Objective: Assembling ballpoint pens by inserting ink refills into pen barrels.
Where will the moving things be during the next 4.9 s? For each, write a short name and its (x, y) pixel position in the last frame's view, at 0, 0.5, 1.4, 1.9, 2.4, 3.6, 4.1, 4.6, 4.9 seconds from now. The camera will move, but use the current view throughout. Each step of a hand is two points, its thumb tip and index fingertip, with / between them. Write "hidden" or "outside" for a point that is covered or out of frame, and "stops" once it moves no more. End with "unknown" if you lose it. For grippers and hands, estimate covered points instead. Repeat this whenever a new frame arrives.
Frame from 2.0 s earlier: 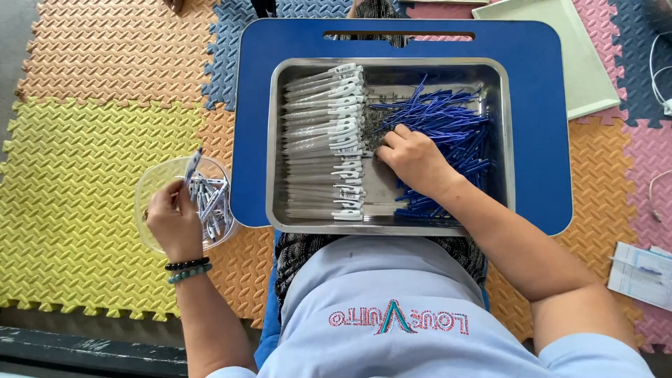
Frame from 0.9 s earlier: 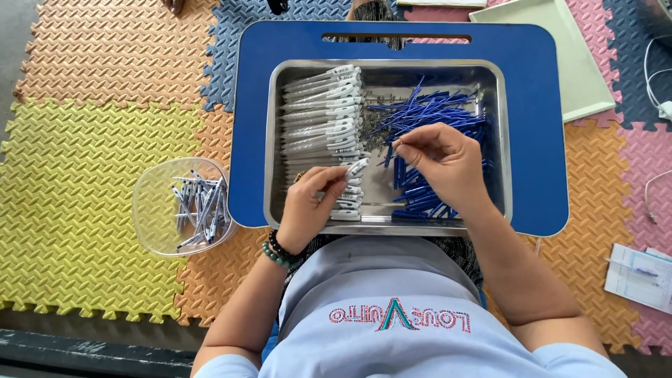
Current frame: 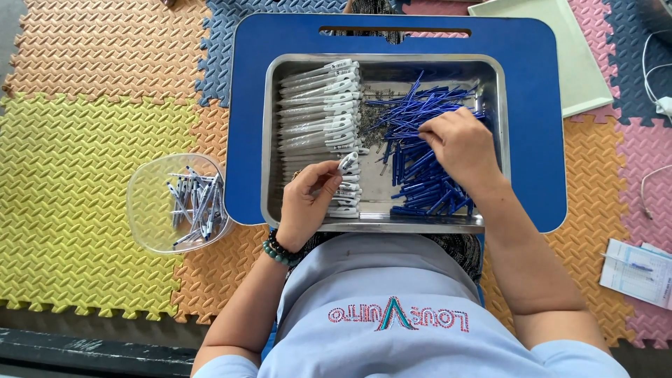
white and clear pen barrel: (341, 170) (345, 171) (351, 176) (346, 171) (346, 173) (347, 175) (349, 177) stops
thin blue ink refill: hidden (406, 135) (382, 161) (365, 159) hidden hidden hidden hidden hidden
blue pen plunger: hidden hidden hidden hidden (391, 149) (386, 153) (384, 162) (381, 169) hidden
left hand: (338, 178)/(338, 164) (342, 179)/(340, 166) (348, 183)/(351, 171) (341, 180)/(341, 168) (341, 179)/(345, 169) (342, 179)/(346, 168) (345, 183)/(348, 173) stops
right hand: (423, 134)/(423, 132) (427, 134)/(427, 130) (401, 154)/(385, 152) (413, 174)/(416, 169) (398, 152)/(392, 148) (397, 150)/(391, 140) (400, 159)/(394, 156) (389, 167)/(385, 166) (384, 168)/(382, 172)

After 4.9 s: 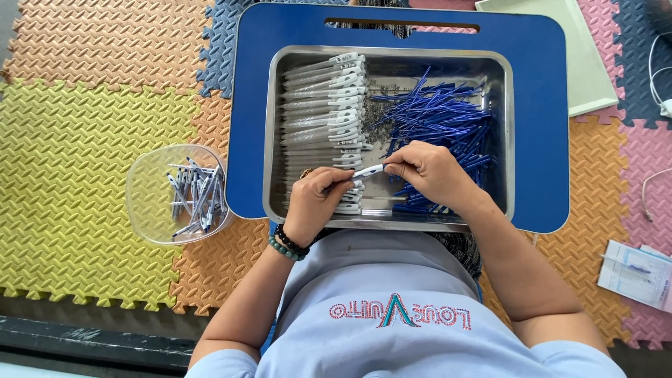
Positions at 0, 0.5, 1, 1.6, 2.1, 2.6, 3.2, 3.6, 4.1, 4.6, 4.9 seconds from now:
white and clear pen barrel: (355, 175) (357, 176) (242, 139) hidden hidden hidden hidden hidden hidden hidden hidden
white and clear pen barrel: hidden hidden hidden hidden hidden (366, 150) (364, 162) (351, 161) stops
thin blue ink refill: hidden hidden hidden hidden hidden hidden hidden hidden (406, 113) (410, 126) (398, 136)
left hand: (351, 180)/(353, 170) (351, 182)/(354, 175) (241, 153)/(241, 143) (288, 137)/(297, 126) (324, 129)/(327, 123) (361, 160)/(368, 149) (359, 170)/(364, 158) (349, 171)/(354, 159) (347, 172)/(350, 160) (351, 175)/(355, 160) (351, 177)/(355, 162)
right hand: (389, 164)/(386, 167) (386, 167)/(385, 170) (384, 168)/(390, 165) (384, 155)/(385, 150) (391, 146)/(388, 141) (391, 123)/(396, 114) (381, 146)/(382, 138) (410, 122)/(408, 117) (419, 115)/(418, 114) (427, 129)/(421, 122) (415, 137)/(407, 125)

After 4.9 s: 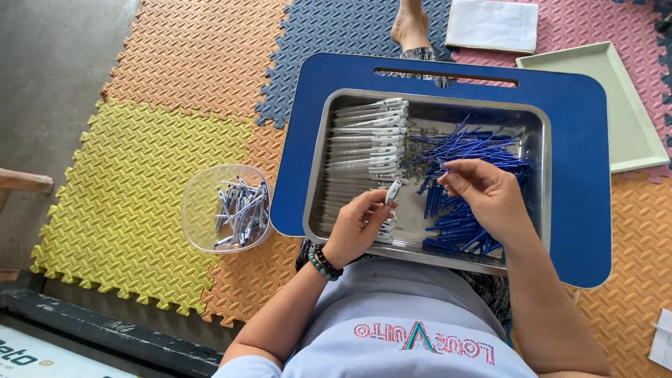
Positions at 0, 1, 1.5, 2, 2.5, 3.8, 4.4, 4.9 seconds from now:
thin blue ink refill: (435, 174) (423, 188) (428, 176) (408, 180) (397, 180) hidden hidden hidden
left hand: (387, 207)/(392, 194) (391, 208)/(397, 196) (385, 203)/(392, 191) (387, 204)/(393, 192) (388, 207)/(396, 195) (382, 202)/(388, 189) (375, 197)/(379, 184) (385, 204)/(393, 192)
right hand: (451, 176)/(444, 165) (437, 189)/(428, 185) (436, 179)/(428, 176) (417, 179)/(408, 175) (409, 179)/(403, 176) (429, 179)/(429, 185) (428, 172)/(425, 160) (428, 177)/(427, 175)

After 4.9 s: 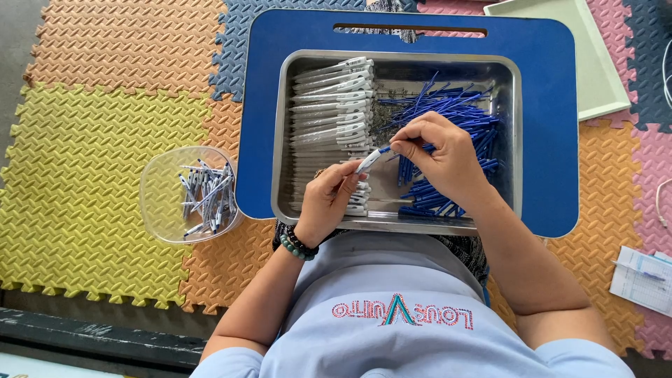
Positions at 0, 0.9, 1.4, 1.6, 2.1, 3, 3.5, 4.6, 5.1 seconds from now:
white and clear pen barrel: (361, 168) (366, 171) (367, 174) (367, 175) (271, 145) hidden hidden hidden hidden
white and clear pen barrel: hidden hidden hidden hidden hidden hidden (366, 161) (382, 160) (386, 167)
left hand: (354, 175)/(361, 161) (357, 177)/(365, 169) (360, 180)/(368, 173) (360, 178)/(368, 171) (265, 158)/(265, 146) (323, 140)/(330, 128) (357, 171)/(363, 160) (379, 174)/(376, 160) (388, 182)/(383, 168)
right hand: (395, 142)/(395, 140) (400, 151)/(392, 151) (395, 158)/(390, 162) (394, 158)/(392, 167) (399, 148)/(402, 147) (401, 153)/(399, 148) (412, 142)/(413, 137) (397, 171)/(397, 162) (393, 180)/(390, 175)

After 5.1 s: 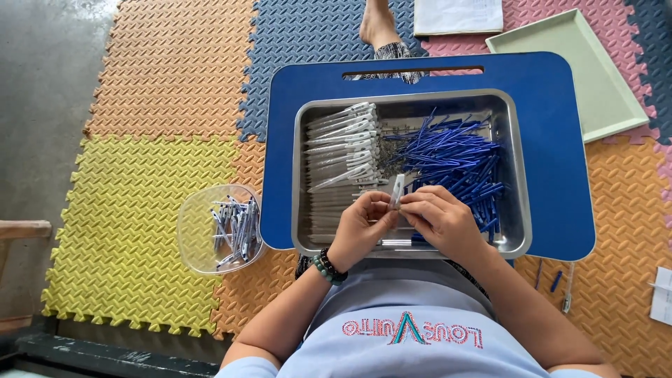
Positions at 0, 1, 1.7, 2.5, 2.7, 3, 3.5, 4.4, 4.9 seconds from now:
white and clear pen barrel: (396, 200) (399, 205) (396, 216) (386, 214) (386, 211) (385, 211) (383, 208) (413, 212) (393, 209)
paper receipt pad: (663, 295) (663, 295) (663, 295) outside outside outside outside outside outside
left hand: (399, 213)/(394, 200) (392, 220)/(393, 206) (393, 230)/(394, 216) (389, 228)/(384, 215) (389, 226)/(385, 213) (386, 226)/(385, 213) (384, 224)/(383, 211) (407, 230)/(411, 217) (389, 223)/(391, 204)
right hand: (403, 212)/(400, 208) (413, 228)/(414, 226) (436, 224)/(435, 214) outside outside (663, 328)/outside (654, 324)/outside outside (410, 192)/(414, 185)

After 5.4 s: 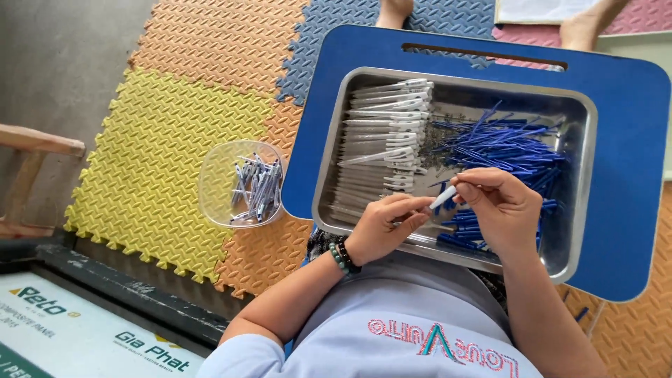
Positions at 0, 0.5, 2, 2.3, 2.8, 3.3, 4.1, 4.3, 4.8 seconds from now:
white and clear pen barrel: (437, 202) (427, 195) (419, 185) (421, 188) (428, 193) (435, 200) (427, 192) (429, 193) (435, 200)
thin blue ink refill: hidden hidden hidden hidden (490, 167) (503, 165) hidden hidden hidden
left hand: (425, 214)/(432, 197) (420, 211)/(427, 194) (416, 204)/(422, 186) (418, 206)/(423, 190) (420, 210)/(427, 192) (425, 213)/(435, 198) (419, 208)/(426, 191) (420, 209)/(426, 192) (423, 211)/(432, 197)
right hand: (459, 186)/(462, 177) (517, 155)/(517, 151) (491, 166)/(497, 166) (490, 173)/(496, 173) (520, 166)/(513, 170) (522, 153)/(542, 144) (462, 195)/(467, 188) (466, 178)/(466, 175) (476, 180)/(467, 173)

